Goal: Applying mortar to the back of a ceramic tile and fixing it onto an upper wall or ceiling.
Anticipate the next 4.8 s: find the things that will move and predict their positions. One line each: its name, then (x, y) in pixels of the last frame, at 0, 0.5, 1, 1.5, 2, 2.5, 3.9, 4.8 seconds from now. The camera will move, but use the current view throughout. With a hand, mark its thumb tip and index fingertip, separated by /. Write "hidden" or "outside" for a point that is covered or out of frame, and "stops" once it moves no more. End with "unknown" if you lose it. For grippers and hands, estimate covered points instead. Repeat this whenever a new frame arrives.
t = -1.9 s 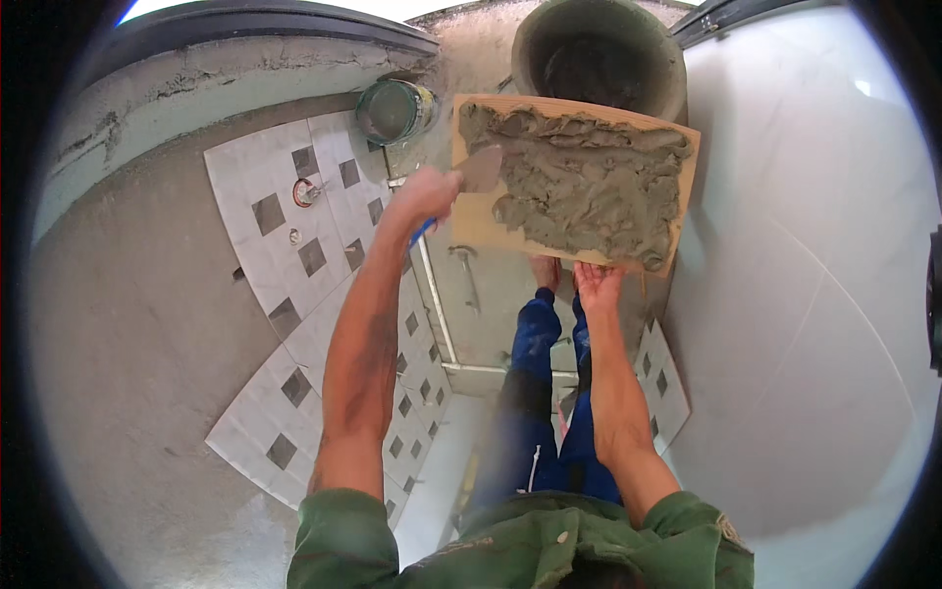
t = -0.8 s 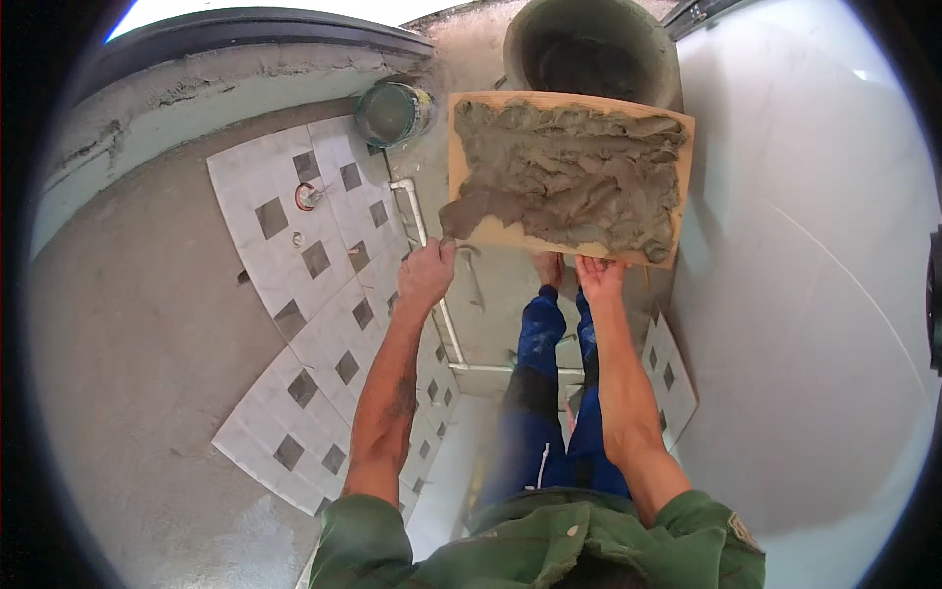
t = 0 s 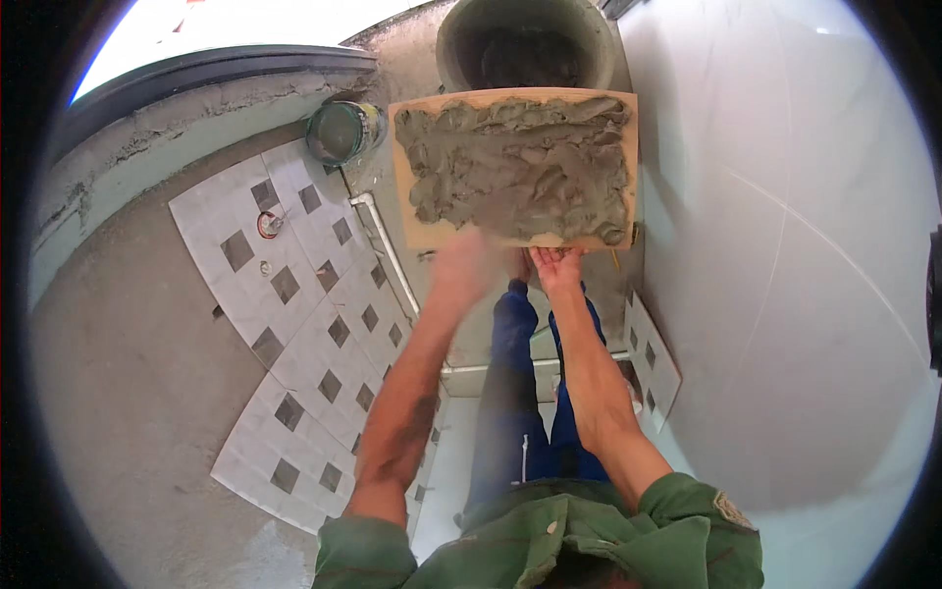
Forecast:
ceramic tile with grey squares and mortared back: (517, 168) (518, 172) (528, 190) (526, 195) (524, 190) (521, 172) (520, 165) (522, 164)
blue-handled trowel: (480, 240) (419, 253) (497, 65) (512, 92) (538, 64) (416, 250) (391, 234) (401, 279)
left hand: (495, 232)/(477, 244) (417, 259)/(405, 267) (508, 69)/(501, 73) (509, 98)/(507, 100) (530, 66)/(523, 68) (432, 265)/(419, 255) (397, 223)/(386, 252) (398, 264)/(403, 284)
right hand: (584, 237)/(557, 228) (586, 242)/(556, 234) (586, 256)/(564, 250) (581, 252)/(563, 245) (589, 253)/(569, 248) (591, 240)/(574, 231) (594, 235)/(573, 228) (595, 231)/(572, 224)

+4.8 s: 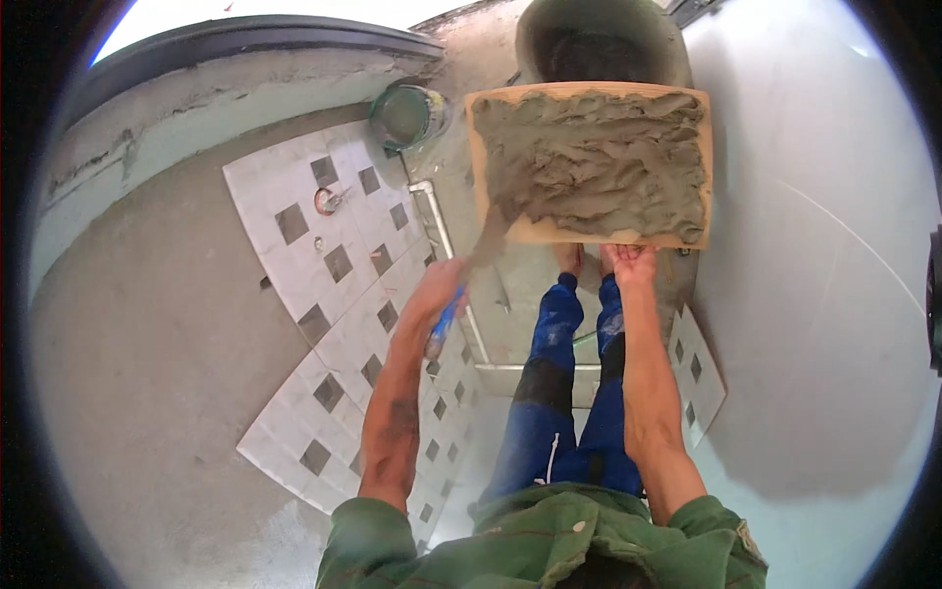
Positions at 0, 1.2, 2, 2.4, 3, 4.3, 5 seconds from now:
ceramic tile with grey squares and mortared back: (592, 163) (591, 164) (599, 157) (607, 152) (585, 143) (603, 136) (595, 129)
blue-handled trowel: (471, 265) (516, 283) (627, 3) stops
left hand: (466, 250)/(469, 271) (506, 272)/(514, 288) (447, 118)/(442, 130) (450, 146)/(466, 148) (446, 142)/(454, 132) (431, 112)/(448, 116) (436, 113)/(454, 112)
right hand: (659, 237)/(636, 228) (659, 232)/(636, 225) (673, 234)/(646, 223) (720, 230)/(681, 207) (754, 124)/(719, 108) (754, 191)/(763, 169) (771, 128)/(744, 118)

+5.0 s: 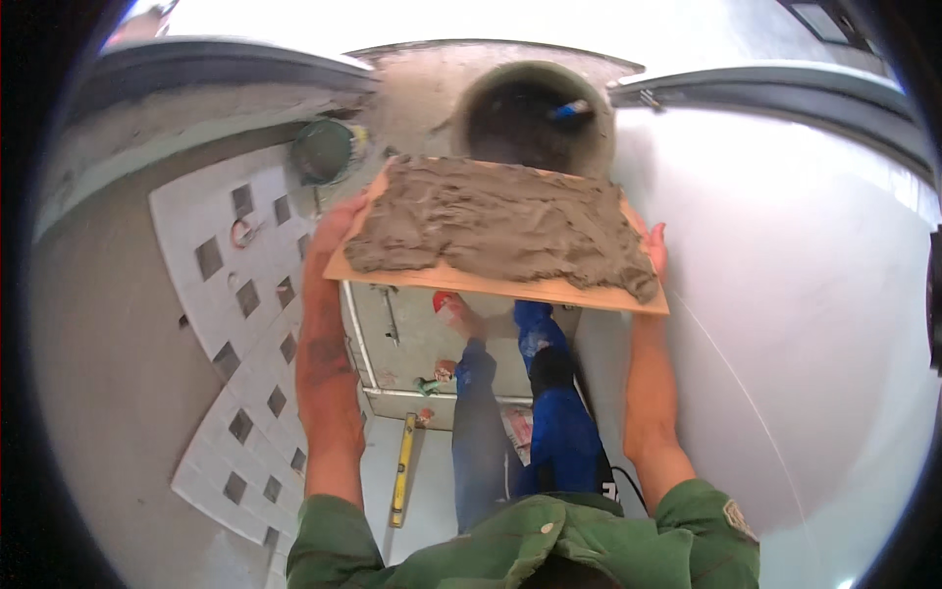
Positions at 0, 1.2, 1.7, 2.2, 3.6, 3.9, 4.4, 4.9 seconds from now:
ceramic tile with grey squares and mortared back: (500, 230) (304, 539) (301, 543) (300, 547) (304, 497) (302, 492) (293, 530) (266, 554)
left hand: (361, 192)/(375, 189) (346, 568)/(334, 552) (330, 558)/(316, 543) (329, 564)/(314, 545) (331, 568)/(323, 549) (333, 571)/(325, 549) (325, 587)/(318, 564) outside
right hand: (659, 237)/(636, 222) (185, 475)/(184, 451) (183, 496)/(183, 485) (186, 503)/(185, 488) (204, 392)/(197, 373) (205, 384)/(196, 367) (180, 433)/(178, 415) (133, 465)/(113, 416)

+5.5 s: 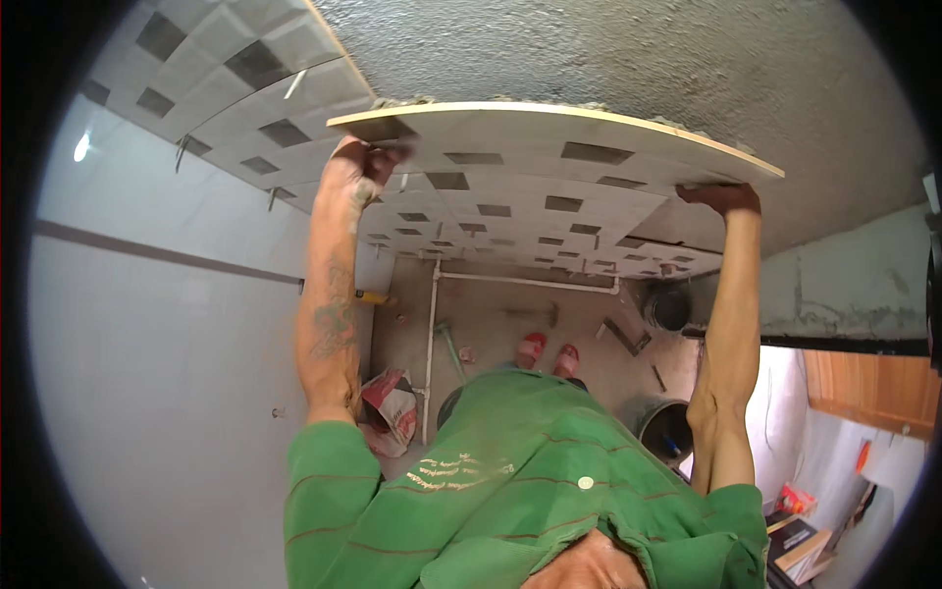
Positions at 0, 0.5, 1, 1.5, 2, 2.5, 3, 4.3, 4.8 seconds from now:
ceramic tile with grey squares and mortared back: (545, 144) (548, 123) (545, 120) (556, 113) (550, 113) (535, 110) (585, 129) (564, 128) (537, 111)
left hand: (373, 123)/(395, 123) (410, 132)/(413, 132) (421, 132)/(408, 128) (419, 128)/(401, 130) (439, 145)/(399, 140) (424, 149)/(386, 131) (429, 156)/(397, 137) (424, 150)/(387, 128) (479, 236)/(462, 225)
right hand: (679, 180)/(688, 149) (730, 142)/(707, 146) (690, 165)/(705, 175) (685, 165)/(706, 170) (691, 169)/(696, 167) (705, 165)/(714, 162) (690, 158)/(699, 144) (674, 152)/(709, 137) unknown

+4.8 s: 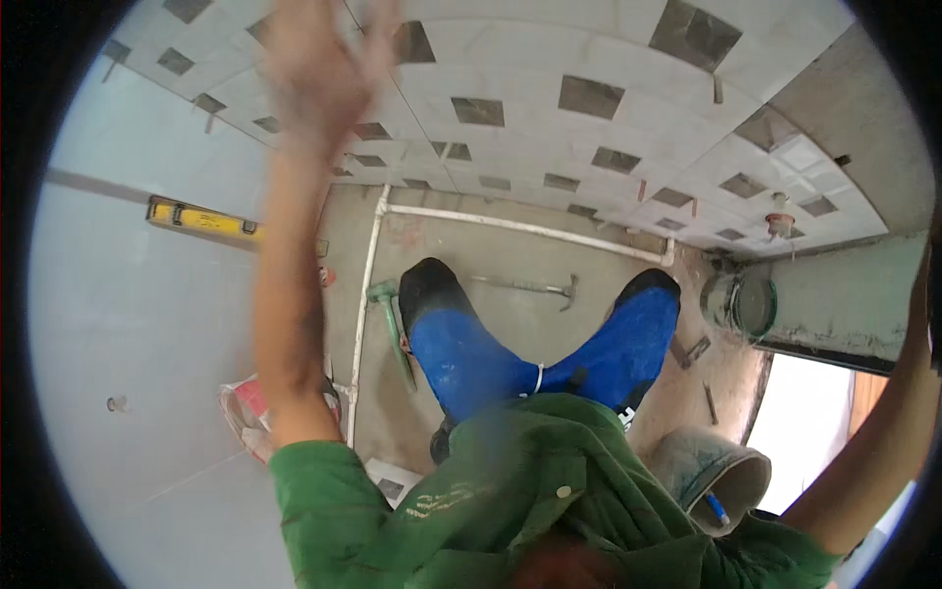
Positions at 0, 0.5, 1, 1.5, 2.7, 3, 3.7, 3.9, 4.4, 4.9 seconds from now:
green rubber mallet: (393, 327) (389, 322) (372, 305) (315, 104) hidden hidden hidden hidden hidden hidden
left hand: (395, 9)/outside (401, 275)/(389, 268) (395, 281)/(377, 275) (350, 165)/(345, 164) unknown

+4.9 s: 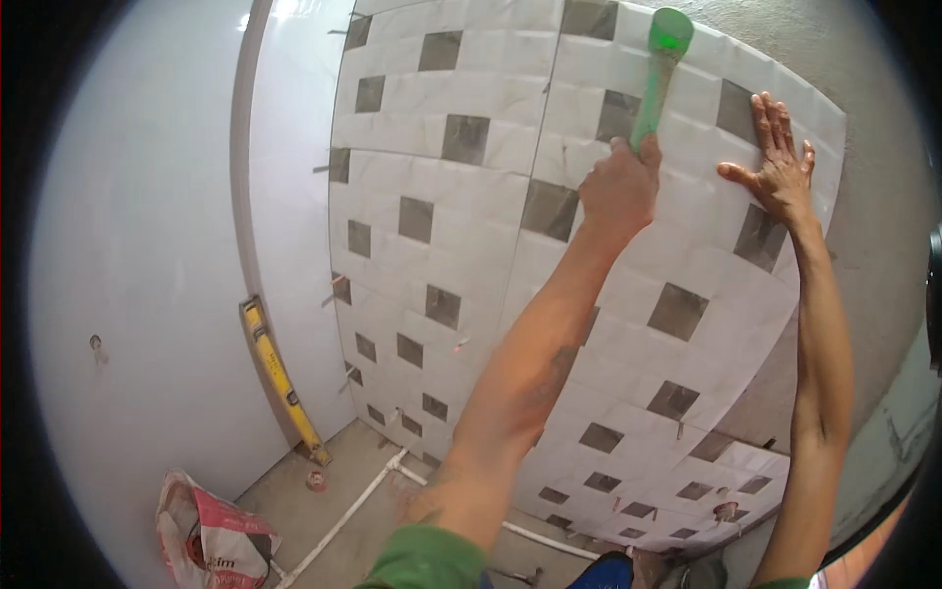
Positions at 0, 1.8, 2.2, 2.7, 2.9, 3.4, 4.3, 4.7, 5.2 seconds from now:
ceramic tile with grey squares and mortared back: (684, 133) (706, 165) (720, 175) (704, 151) (698, 146) (696, 147) (703, 153) (712, 165) (723, 178)
green rubber mallet: (653, 97) (674, 125) (659, 132) (733, 116) (753, 131) (678, 92) (759, 148) (732, 141) (733, 137)
left hand: (656, 138)/(627, 152) (681, 157)/(660, 182) (662, 168)/(643, 204) (740, 159)/(707, 169) (741, 164)/(710, 183) (689, 128)/(666, 154) (760, 169)/(727, 176) (730, 169)/(691, 179) (737, 162)/(699, 185)
right hand: (721, 170)/(751, 99) (762, 209)/(791, 144) (774, 217)/(798, 145) (790, 227)/(819, 170) (789, 226)/(820, 167) (794, 225)/(822, 169) (793, 211)/(825, 169) (788, 230)/(828, 177) (778, 277)/(822, 192)

